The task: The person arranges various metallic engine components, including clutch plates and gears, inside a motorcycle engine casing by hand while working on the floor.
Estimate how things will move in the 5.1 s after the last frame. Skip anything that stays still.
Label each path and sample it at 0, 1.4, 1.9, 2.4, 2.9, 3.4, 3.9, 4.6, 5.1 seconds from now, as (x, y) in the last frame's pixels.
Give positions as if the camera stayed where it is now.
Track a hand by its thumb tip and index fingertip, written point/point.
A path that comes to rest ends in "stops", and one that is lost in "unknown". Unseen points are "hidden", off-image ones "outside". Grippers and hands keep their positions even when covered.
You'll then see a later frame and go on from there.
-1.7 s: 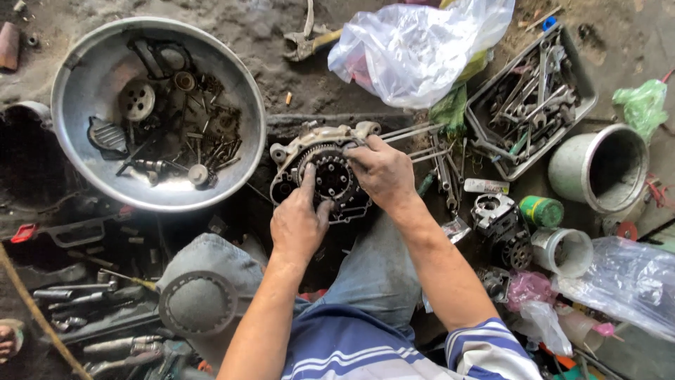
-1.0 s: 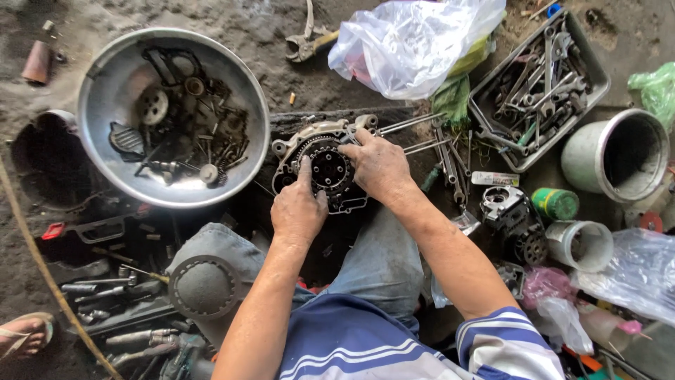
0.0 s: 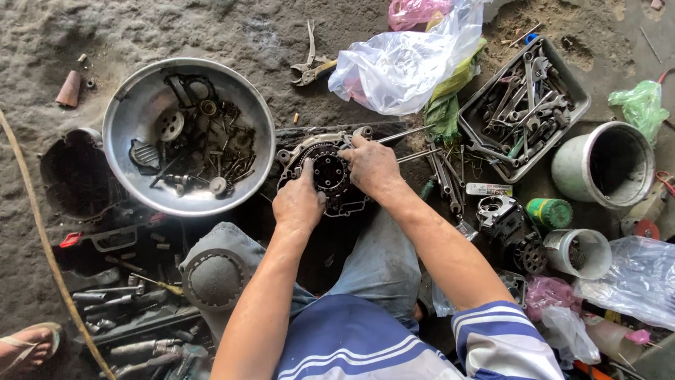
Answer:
smooth steel clutch plate: (214, 280) (214, 280) (220, 279) (226, 277) (232, 276) (223, 280) stops
stack of clutch plates: hidden hidden hidden hidden (351, 245) (366, 244) (400, 203) (366, 169) (363, 167)
left hand: (323, 195)/(310, 160) (324, 195)/(308, 161) (313, 258)/(299, 219) outside/(147, 362) (206, 274)/(197, 272) (345, 247)/(341, 247) (321, 194)/(319, 197) (319, 190)/(312, 190) (321, 185)/(303, 183)
right hand: (351, 163)/(347, 164) (350, 164)/(350, 161) (340, 186)/(343, 192) (356, 263)/(352, 257) (389, 225)/(376, 204) (398, 232)/(390, 211) (411, 199)/(413, 185) (358, 176)/(361, 169) (356, 169)/(359, 161)

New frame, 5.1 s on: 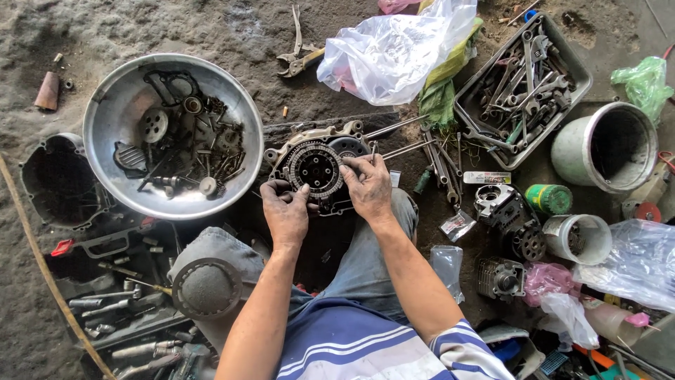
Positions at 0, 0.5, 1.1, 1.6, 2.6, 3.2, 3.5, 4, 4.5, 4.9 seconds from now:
left hand: (306, 185)/(288, 183) (323, 191)/(296, 168) (324, 191)/(295, 160) (321, 197)/(296, 161) (321, 195)/(295, 168) (320, 197)/(295, 167) (320, 197)/(295, 167) (322, 200)/(296, 168) (318, 200)/(296, 169) (294, 198)/(289, 181)

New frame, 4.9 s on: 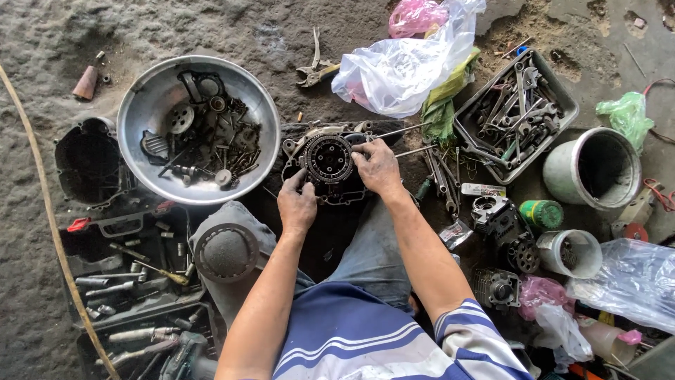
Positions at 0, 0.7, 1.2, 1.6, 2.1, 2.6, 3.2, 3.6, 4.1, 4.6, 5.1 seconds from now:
stack of clutch plates: (359, 155) (360, 156) (365, 180) (407, 188) (378, 178) (375, 177) (362, 155) (361, 154) (361, 154) (360, 151) (360, 148)
left hand: (309, 184)/(305, 169) (313, 178)/(308, 163) (349, 189)/(347, 191) (302, 169)/(304, 162) (302, 167)/(306, 158) (309, 170)/(311, 159) (307, 165)/(300, 157) (311, 162)/(308, 156) (309, 161)/(306, 157) (312, 165)/(311, 166) (315, 167)/(306, 153)
right hand: (354, 154)/(352, 148) (352, 151)/(354, 149) (371, 162)/(381, 160) (402, 175)/(398, 161) (360, 167)/(355, 159) (357, 165)/(353, 157) (352, 155)/(357, 151) (349, 148)/(353, 145) stops

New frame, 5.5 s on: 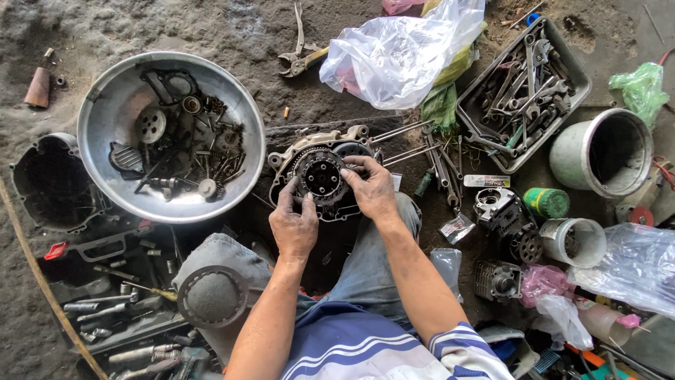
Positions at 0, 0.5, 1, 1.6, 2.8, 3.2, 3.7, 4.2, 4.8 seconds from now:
smooth steel clutch plate: (212, 297) (212, 297) (212, 297) (212, 297) (212, 297) (212, 297) (212, 297) (289, 241) (320, 178)
stack of clutch plates: (353, 166) (371, 196) (394, 215) (357, 171) (355, 170) (358, 172) (384, 220) (362, 231) (356, 174)
padded clutch friction plate: hidden hidden (325, 195) (322, 177) (322, 176) (321, 178) (321, 178) (321, 178) hidden
left hand: (308, 195)/(298, 177) (349, 214)/(335, 196) (307, 201)/(305, 203) (308, 182)/(302, 187) (301, 181)/(292, 180) (313, 208)/(290, 191) (244, 313)/(152, 303) (310, 262)/(257, 224) (344, 206)/(302, 160)
right hand: (340, 170)/(345, 158) (381, 189)/(380, 155) (408, 207)/(407, 188) (347, 175)/(352, 160) (342, 169)/(345, 158) (347, 176)/(348, 154) (375, 215)/(378, 199) (339, 230)/(339, 216) (344, 186)/(349, 175)

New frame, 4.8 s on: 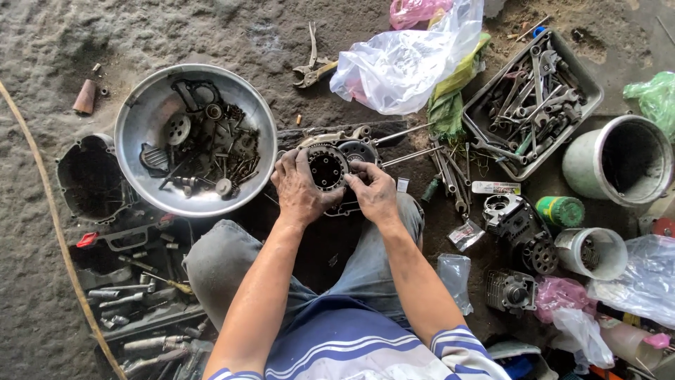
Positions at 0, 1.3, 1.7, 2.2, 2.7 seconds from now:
stack of clutch plates: (356, 165) (356, 165) (359, 193) (324, 170) (324, 170)
left hand: (345, 195)/(306, 151) (335, 193)/(308, 158) (329, 200)/(330, 194) (303, 175)/(304, 172) (303, 175)/(298, 173)
right hand: (345, 176)/(350, 165) (346, 172)/(354, 152) (382, 172)/(366, 159) (345, 166)/(348, 159) (347, 166)/(351, 158)

